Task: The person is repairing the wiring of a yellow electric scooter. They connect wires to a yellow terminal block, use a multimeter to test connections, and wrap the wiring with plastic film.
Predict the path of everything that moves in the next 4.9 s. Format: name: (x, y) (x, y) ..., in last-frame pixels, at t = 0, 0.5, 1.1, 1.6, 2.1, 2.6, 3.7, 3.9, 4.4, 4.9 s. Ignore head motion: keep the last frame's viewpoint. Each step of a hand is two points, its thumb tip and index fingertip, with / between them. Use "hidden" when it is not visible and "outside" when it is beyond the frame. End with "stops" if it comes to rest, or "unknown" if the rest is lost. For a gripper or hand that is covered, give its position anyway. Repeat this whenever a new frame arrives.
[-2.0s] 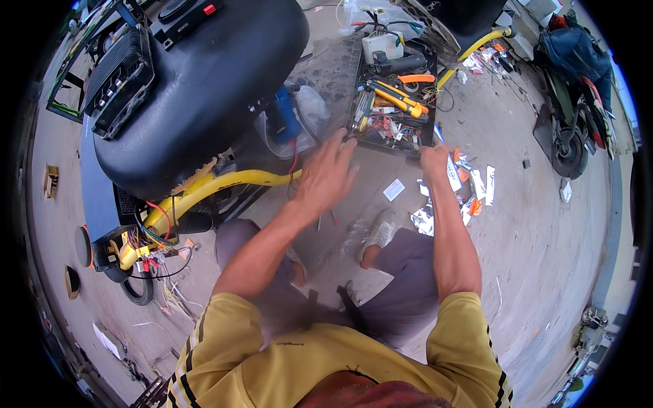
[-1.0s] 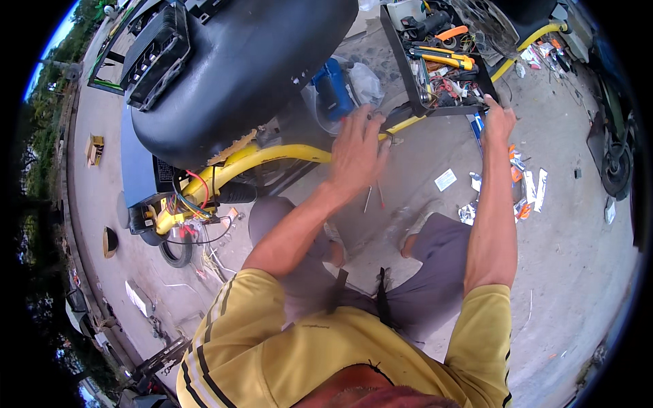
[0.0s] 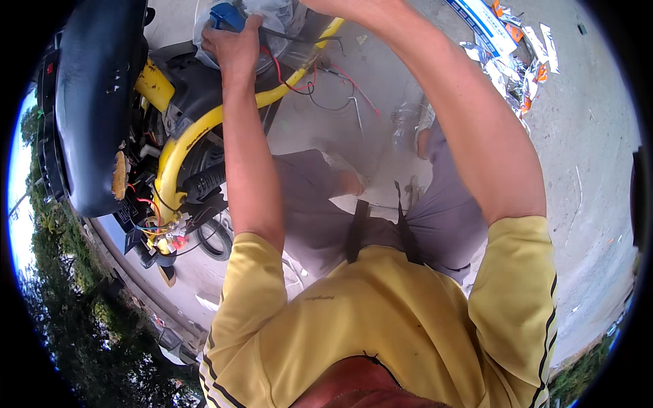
blue multimeter with test leads: (231, 19) (211, 30) (193, 41) (213, 33) (212, 13) outside outside outside outside outside
large clear plastic bag: (263, 18) (263, 18) (263, 18) (263, 18) (263, 18) (263, 18) (251, 23) (250, 23) (248, 23) (254, 25)
left hand: (260, 16)/(209, 24) (213, 41)/(176, 46) (213, 26)/(184, 29) (234, 18)/(200, 24) (247, 49)/(236, 22) (269, 18)/outside (270, 36)/(254, 14) (285, 35)/(264, 17) (245, 18)/(225, 5) (247, 42)/(237, 14)
right hand: outside outside (111, 121)/(113, 74) (158, 141)/(148, 94) (213, 94)/(192, 63) (228, 83)/(192, 56) outside outside outside outside

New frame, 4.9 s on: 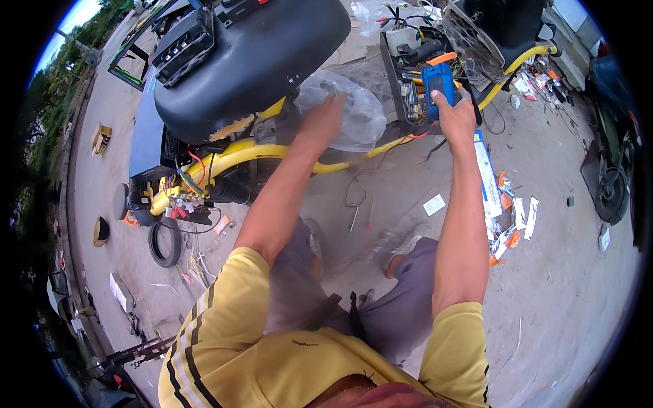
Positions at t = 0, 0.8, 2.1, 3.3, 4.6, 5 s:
blue multimeter with test leads: (440, 90) (434, 94) (432, 88) (432, 88) (466, 87) (449, 102)
large clear plastic bag: (347, 110) (376, 131) (395, 146) (370, 111) (369, 88) (373, 85)
black terminal block cover: hidden (379, 137) (396, 150) (369, 108) (346, 100) (353, 107)
left hand: (332, 116)/(341, 92) (363, 85)/(354, 87) (381, 165)/(384, 137) (362, 119)/(361, 109) (337, 81)/(326, 72) (338, 79)/(330, 66)
right hand: (434, 92)/(455, 96) (397, 136)/(433, 96) (431, 131)/(430, 110) (408, 100)/(419, 84) (487, 103)/(481, 98) (484, 117)/(468, 110)

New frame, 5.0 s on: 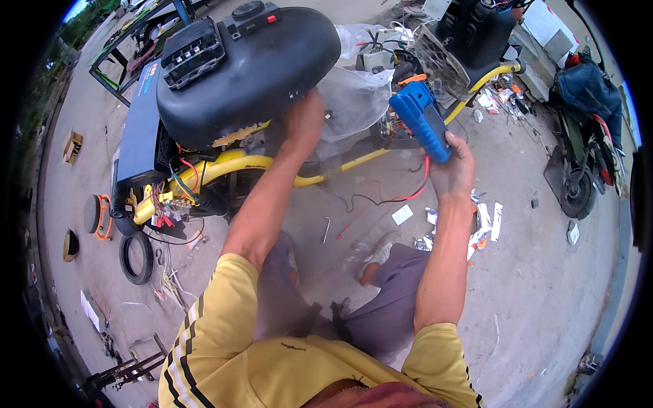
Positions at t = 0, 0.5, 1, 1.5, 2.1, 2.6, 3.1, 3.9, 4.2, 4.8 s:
blue multimeter with test leads: (421, 120) (400, 130) (431, 127) (447, 128) (445, 130) (451, 129) (494, 146) (461, 134) (441, 128) (433, 125)
large clear plastic bag: (352, 104) (360, 108) (348, 96) (339, 97) stops
whitish translucent plastic bag: (352, 41) (352, 41) (352, 41) (352, 41) (354, 35) (407, 28) (406, 73) (417, 78) (399, 82) (390, 70)
black terminal block cover: (334, 124) (344, 133) (342, 102) (340, 75) (329, 37) (368, 45) (344, 60) (374, 44) (362, 51) (411, 92)
left hand: (319, 98)/(312, 85) (341, 141)/(340, 129) (332, 134)/(328, 123) (357, 84)/(349, 75) (347, 41)/(339, 45) (387, 48)/(373, 36) (363, 67)/(361, 68) (389, 62)/(376, 33) (366, 66)/(365, 41) (418, 103)/(410, 84)
right hand: (451, 132)/(437, 126) (405, 129)/(408, 125) (449, 139)/(432, 134) (461, 144)/(446, 137) (460, 146)/(446, 140) (463, 142)/(455, 130) (501, 163)/(493, 152) (470, 147)/(468, 125) (454, 138)/(442, 125) (437, 134)/(434, 118)

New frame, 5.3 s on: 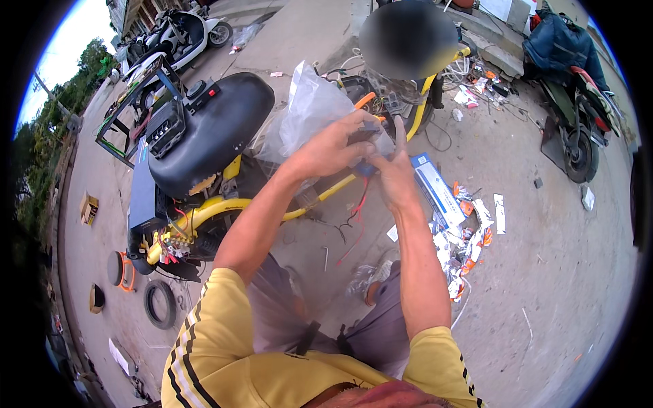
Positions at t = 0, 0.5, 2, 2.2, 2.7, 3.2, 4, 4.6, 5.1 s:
blue multimeter with test leads: (367, 153) (363, 138) (313, 218) (306, 211) (292, 239) (292, 199) (310, 153) (262, 177) (262, 177)
whitish translucent plastic bag: (318, 107) (335, 116) (321, 224) (319, 213) (303, 208) (301, 200) (311, 159) (279, 178) (279, 178)
black terminal block cover: (361, 136) hidden (297, 211) (285, 193) (255, 182) (337, 249) (275, 203) (259, 206) (215, 256)
left hand: (368, 145)/(375, 125) (371, 184)/(343, 155) (300, 217)/(295, 210) (291, 210)/(287, 209) (280, 189)/(274, 193) (325, 252)/(323, 232) (274, 208)/(273, 202) (259, 219)/(256, 206) (215, 255)/(199, 249)
right hand: (368, 149)/(392, 121) (381, 141)/(375, 140) (352, 171)/(360, 180) (346, 181)/(354, 190) (348, 153)/(346, 169) (314, 199)/(320, 174) (315, 161)/(320, 137) (264, 209)/(261, 191) (221, 250)/(212, 237)

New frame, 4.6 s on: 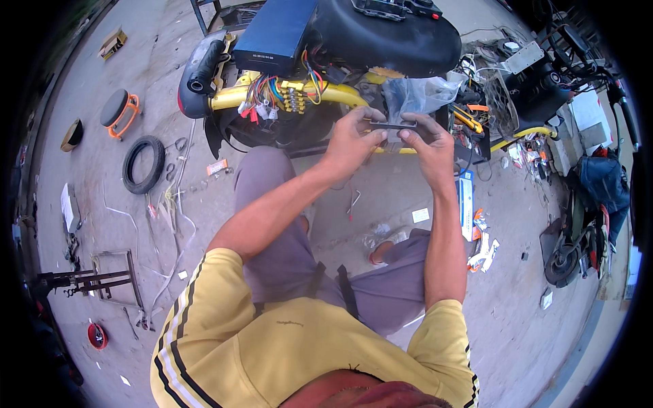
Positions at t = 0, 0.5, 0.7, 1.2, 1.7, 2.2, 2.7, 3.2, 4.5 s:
black terminal block cover: (392, 125) (320, 142) (316, 134) (294, 122) (280, 116) (282, 115) (278, 117) (272, 105) (279, 98)
yellow terminal block: (293, 97) (293, 97) (293, 97) (293, 97) (298, 96) (300, 93) (299, 93) (297, 88) (300, 84)
left hand: (383, 135)/(381, 123) (315, 140)/(304, 123) (304, 141)/(295, 127) (283, 120)/(271, 103) (266, 122)/(257, 107) (264, 117)/(259, 103) (262, 120)/(258, 108) (265, 115)/(253, 95) (276, 91)/(272, 69)
right hand: (400, 132)/(404, 115) (337, 140)/(339, 122) (318, 135)/(325, 112) (304, 132)/(313, 108) (295, 127)/(293, 108) (286, 126)/(289, 101) (285, 123)/(289, 100) (283, 118)/(289, 102) (286, 118)/(291, 100)

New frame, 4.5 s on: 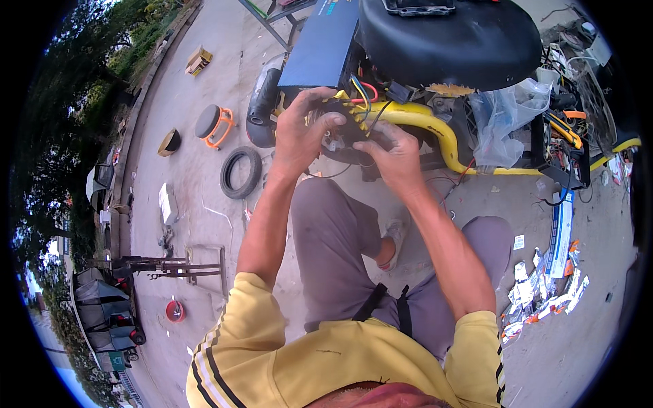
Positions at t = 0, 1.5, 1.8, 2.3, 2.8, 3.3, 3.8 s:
black terminal block cover: (345, 124) (345, 133) (345, 133) (346, 130) (348, 123) (325, 104) (334, 117)
yellow terminal block: (352, 114) (352, 112) (353, 115) (355, 115) (353, 112) (335, 96) (341, 109)
left hand: (339, 118)/(331, 94) (349, 122)/(332, 97) (351, 127)/(333, 100) (351, 123)/(343, 100) (342, 116)/(338, 97) (307, 82)/(317, 80) (319, 101)/(317, 83)
right hand: (355, 145)/(360, 125) (356, 146)/(359, 126) (359, 146)/(363, 127) (360, 147)/(366, 128) (352, 140)/(361, 121) (345, 131)/(343, 115) (342, 140)/(351, 120)

